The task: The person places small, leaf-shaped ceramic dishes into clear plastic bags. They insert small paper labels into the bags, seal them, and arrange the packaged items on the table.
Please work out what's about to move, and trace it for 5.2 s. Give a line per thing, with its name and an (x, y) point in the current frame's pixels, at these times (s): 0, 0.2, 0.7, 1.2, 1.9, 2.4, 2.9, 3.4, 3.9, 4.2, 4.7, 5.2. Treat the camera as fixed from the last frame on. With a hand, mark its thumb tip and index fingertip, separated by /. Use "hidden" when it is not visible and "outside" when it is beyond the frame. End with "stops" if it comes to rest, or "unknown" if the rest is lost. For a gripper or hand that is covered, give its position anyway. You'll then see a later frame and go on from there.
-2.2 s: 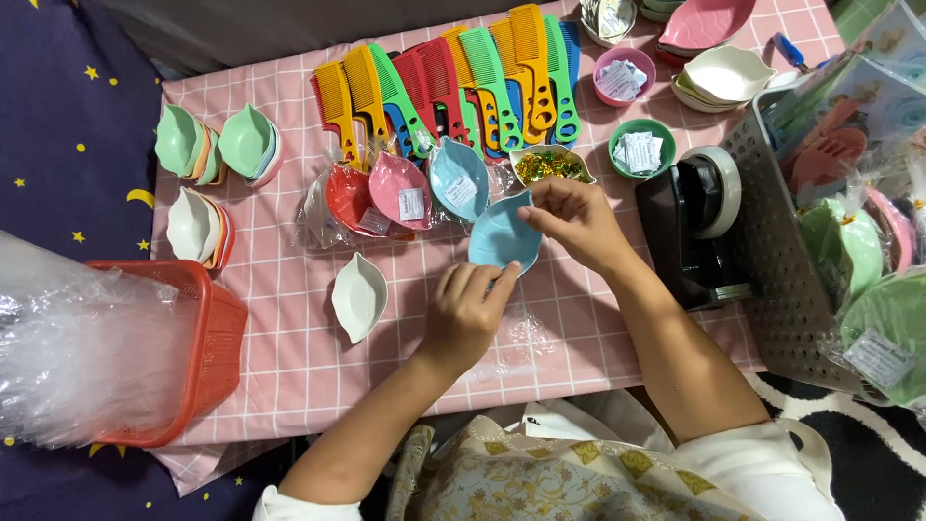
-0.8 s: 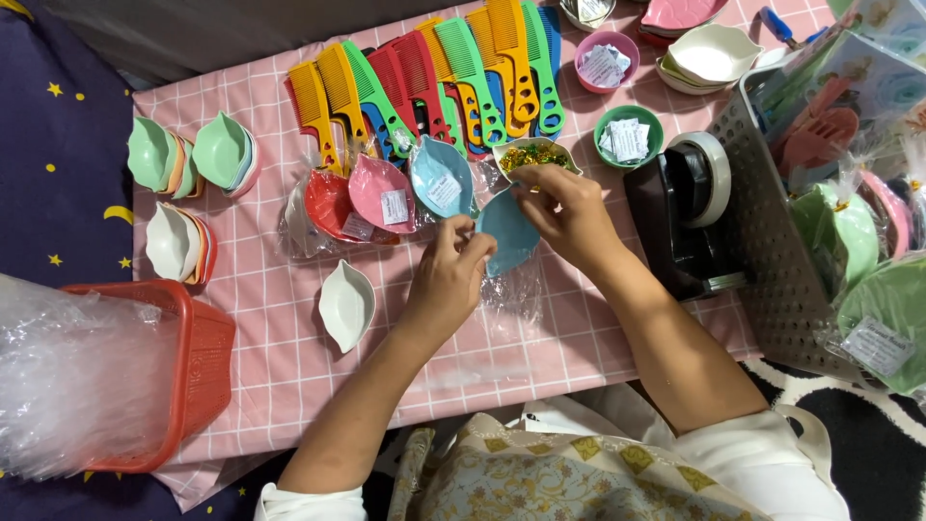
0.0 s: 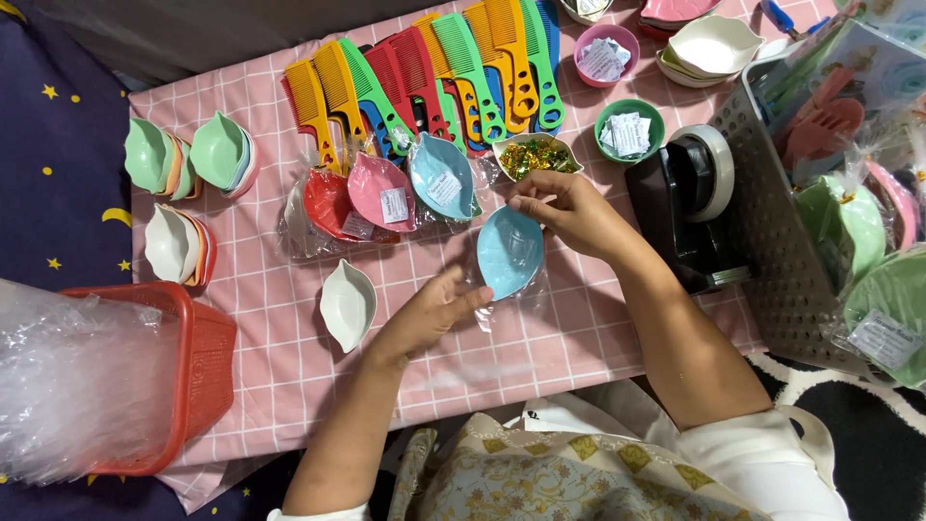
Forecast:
light blue leaf-shaped dish: (509, 252) (509, 258) (510, 238) (485, 226) (482, 216) (484, 220) (488, 226) (489, 228) (493, 232) (496, 237) (489, 226) (471, 280)
small clear plastic bag: (512, 272) (515, 277) (521, 258) (500, 244) (494, 239) (495, 241) (494, 245) (486, 245) (489, 246) (491, 249) (483, 231) (471, 262)
small white paper label: hidden hidden hidden hidden hidden hidden (569, 86) (504, 161) (518, 174) (501, 192) (485, 227) (467, 284)
left hand: (488, 290)/(485, 279) (497, 277)/(498, 275) (493, 233)/(501, 218) (460, 246)/(470, 211) (454, 234)/(467, 212) (458, 237)/(471, 213) (461, 240)/(469, 218) (469, 240)/(477, 211) (472, 242)/(480, 217) (475, 245)/(483, 221) (463, 238)/(472, 209) (445, 226)/(466, 208)
right hand: (510, 205)/(509, 203) (507, 210)/(507, 210) (606, 134)/(615, 116) (633, 118)/(639, 118) (648, 112)/(631, 99) (666, 91)/(672, 94) (590, 96)/(577, 69) (523, 152)/(507, 143) (527, 158)/(513, 158) (505, 170)/(496, 174) (487, 197)/(491, 189) (462, 215)/(473, 207)

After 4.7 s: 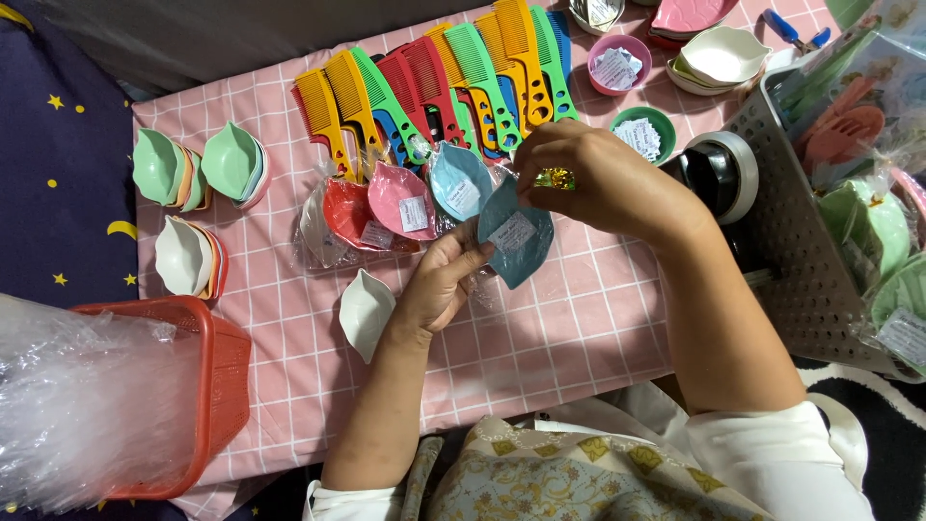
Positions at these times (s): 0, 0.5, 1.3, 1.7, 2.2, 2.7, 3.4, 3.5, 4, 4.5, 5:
light blue leaf-shaped dish: (515, 233) (511, 288) (518, 159) (517, 168) (544, 139) (535, 161) (531, 167) (536, 167) (553, 181) (535, 196) (546, 192)
small clear plastic bag: (514, 239) (511, 270) (514, 126) (509, 137) (532, 119) (529, 147) (530, 155) (535, 157) (555, 170) (539, 185) (547, 181)
small white paper label: (511, 234) (507, 293) (509, 184) (511, 194) (536, 156) (524, 171) (535, 173) hidden hidden hidden hidden
left hand: (490, 246)/(496, 217) (481, 234)/(500, 216) (461, 98)/(477, 68) (447, 95)/(457, 86) (468, 97)/(474, 94) (481, 110)/(477, 100) (505, 116)/(508, 118) (514, 122)/(518, 116) (525, 148)/(522, 146) (540, 141)/(551, 139) (547, 146)/(555, 137)
right hand: (524, 204)/(528, 197) (505, 223)/(518, 215) (577, 66)/(574, 20) (549, 75)/(570, 78) (580, 72)/(600, 73) (529, 109)/(545, 96) (524, 124)/(518, 71) (538, 109)/(528, 110) (594, 111)/(573, 120) (590, 127)/(549, 135) (570, 133)/(554, 131)

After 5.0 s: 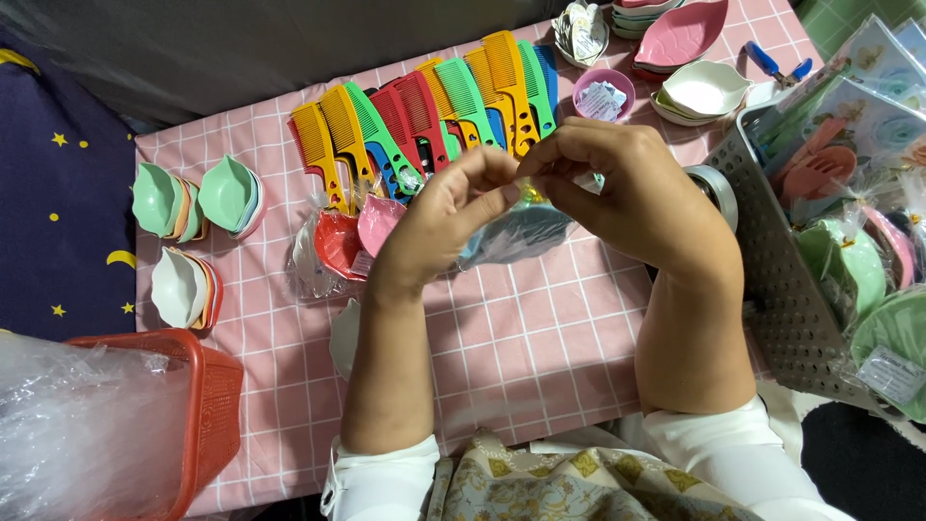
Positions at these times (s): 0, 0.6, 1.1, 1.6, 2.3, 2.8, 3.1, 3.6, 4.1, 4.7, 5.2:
light blue leaf-shaped dish: (518, 233) (535, 207) (506, 206) (488, 222) (489, 225) (485, 206) (474, 210) (476, 204) (469, 182) (460, 201) (465, 197)
small clear plastic bag: (519, 223) (533, 198) (503, 199) (486, 212) (488, 215) (482, 197) (473, 203) (475, 198) (466, 178) (458, 193) (462, 188)
small white paper label: hidden hidden (502, 221) (484, 239) (478, 243) (480, 220) (486, 229) (487, 221) hidden hidden hidden
left hand: (518, 190)/(527, 180) (513, 176)/(513, 176) (464, 158)/(467, 153) (446, 146)/(450, 152) (459, 162)/(460, 151) (448, 156)/(447, 151) (433, 148)/(435, 152) (439, 155)/(450, 156) (438, 154)/(441, 154) (422, 143)/(427, 157) (424, 151)/(442, 154)
right hand: (539, 178)/(524, 176) (530, 168)/(532, 109) (484, 169)/(477, 144) (458, 166)/(451, 147) (469, 160)/(453, 138) (461, 158)/(460, 134) (452, 151)/(448, 150) (460, 137)/(452, 151) (463, 144)/(458, 135) (452, 156)/(447, 151) (455, 146)/(440, 151)

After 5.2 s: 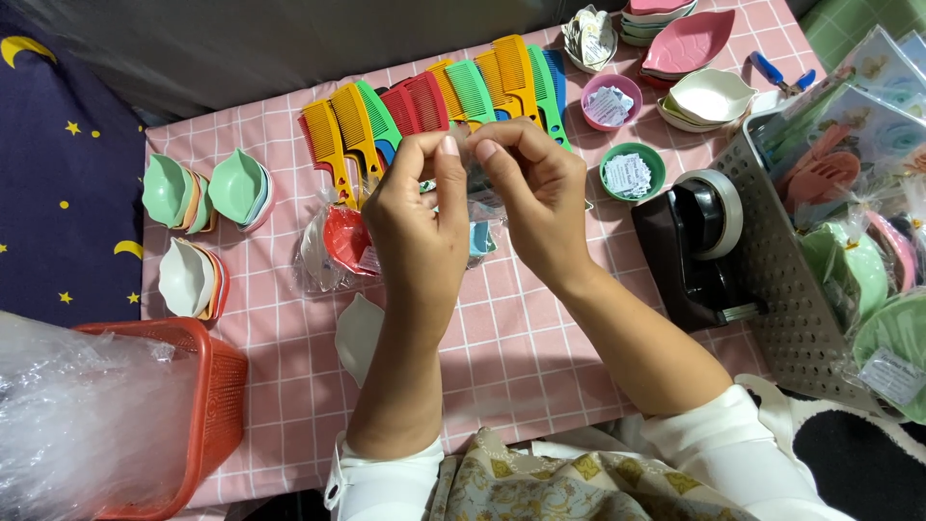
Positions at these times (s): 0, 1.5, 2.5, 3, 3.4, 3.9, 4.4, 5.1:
light blue leaf-shaped dish: (482, 191) (488, 191) (489, 190) (475, 235) (517, 251) (505, 230) (480, 221) (475, 224)
small clear plastic bag: (479, 182) (486, 187) (487, 183) (477, 228) (520, 239) (506, 220) (477, 209) (472, 213)
small white paper label: hidden hidden hidden hidden (503, 281) (505, 262) (494, 250) (490, 258)
left hand: (444, 144)/(460, 148) (440, 140)/(449, 151) (452, 159)/(477, 138) (466, 183)/(490, 169) (507, 189)/(552, 168) (488, 157)/(506, 145) (433, 136)/(464, 135) (431, 129)/(460, 136)
right hand: (474, 140)/(458, 145) (464, 165)/(460, 153) (490, 144)/(485, 116) (498, 199)/(490, 201) (539, 169)/(530, 170) (544, 129)/(516, 98) (463, 177)/(458, 155) (433, 189)/(457, 179)

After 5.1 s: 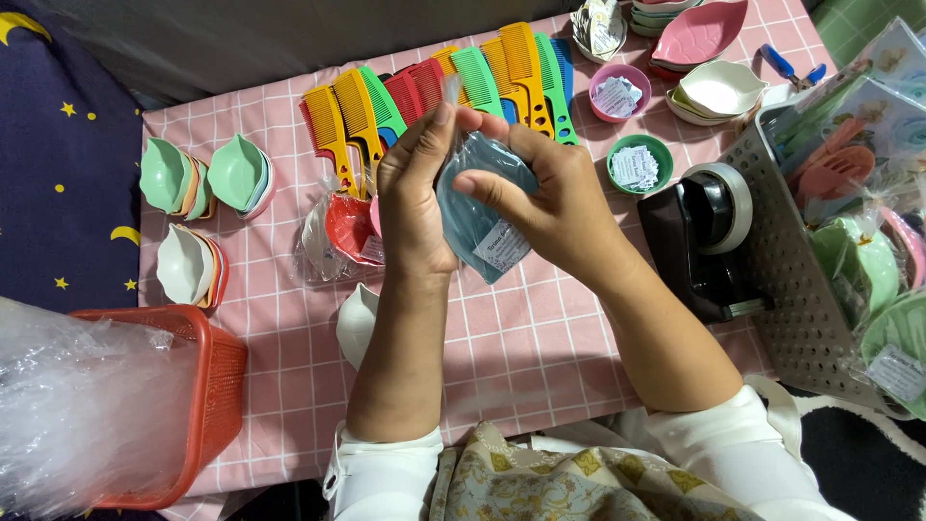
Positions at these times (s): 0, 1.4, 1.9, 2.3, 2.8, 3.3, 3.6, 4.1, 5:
light blue leaf-shaped dish: (488, 211) (487, 221) (489, 218) (498, 219) (496, 218) (500, 216) (495, 205) (484, 264) (491, 279)
small clear plastic bag: (485, 200) (488, 212) (490, 209) (499, 210) (498, 210) (500, 206) (495, 197) (485, 256) (491, 271)
small white paper label: (502, 246) (492, 255) (493, 251) (500, 252) (497, 251) (503, 253) (498, 246) (487, 291) (492, 304)
left hand: (445, 111)/(473, 119) (449, 132)/(481, 145) (458, 133)/(488, 144) (471, 132)/(503, 150) (468, 129)/(500, 145) (469, 120)/(504, 137) (460, 110)/(496, 124) (467, 186)/(487, 199) (488, 208)/(507, 220)
right hand: (446, 174)/(471, 164) (552, 190)/(539, 192) (536, 192)/(531, 189) (549, 182)/(542, 176) (559, 183)/(553, 180) (558, 180)/(561, 184) (573, 167)/(568, 168) (551, 179)/(549, 172) (570, 174)/(564, 171)

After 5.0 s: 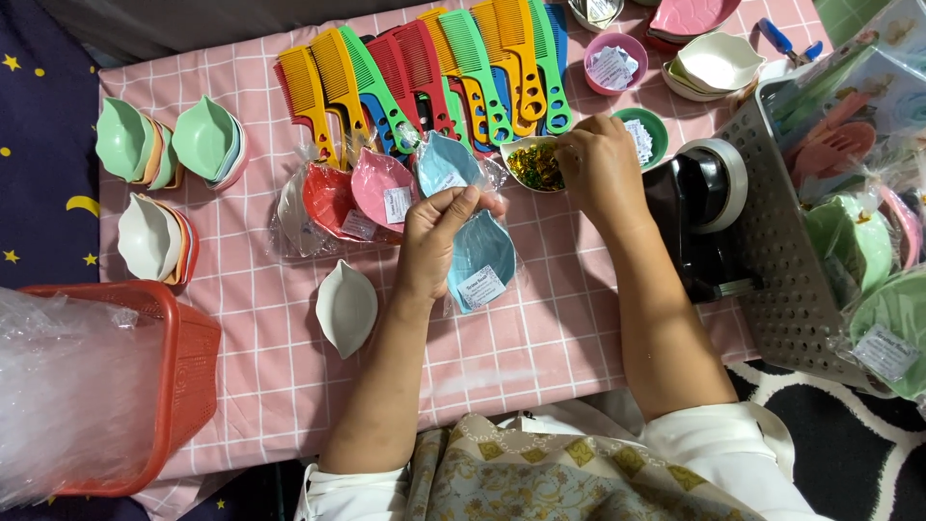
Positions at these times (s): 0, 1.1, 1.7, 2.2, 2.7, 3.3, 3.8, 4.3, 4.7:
light blue leaf-shaped dish: (480, 260) (512, 244) hidden hidden hidden (503, 237) (513, 235) (517, 226) (522, 224)
small clear plastic bag: (480, 252) (513, 236) (554, 167) (556, 175) (537, 177) (505, 226) (511, 226) (515, 218) (521, 216)
small white paper label: (480, 287) (504, 271) hidden hidden hidden (491, 262) (517, 256) (527, 244) (529, 246)
gold twist tie: hidden (558, 147) (542, 158) (538, 160) (537, 170) (517, 168) stops
left hand: (478, 186)/(498, 198) (526, 175)/(536, 187) (552, 172)/(549, 176) (554, 181)/(549, 184) (534, 180)/(534, 191) (512, 172)/(520, 188) (500, 174)/(509, 188) (501, 186)/(507, 184) (505, 181)/(509, 168)
right hand: (562, 152)/(556, 149) (561, 144)/(564, 152) (555, 139)/(559, 152) (549, 145)/(543, 164) (540, 162)/(542, 155) (527, 158)/(528, 162) (519, 174)/(530, 169) (509, 166)/(519, 171) (518, 165)/(520, 163)

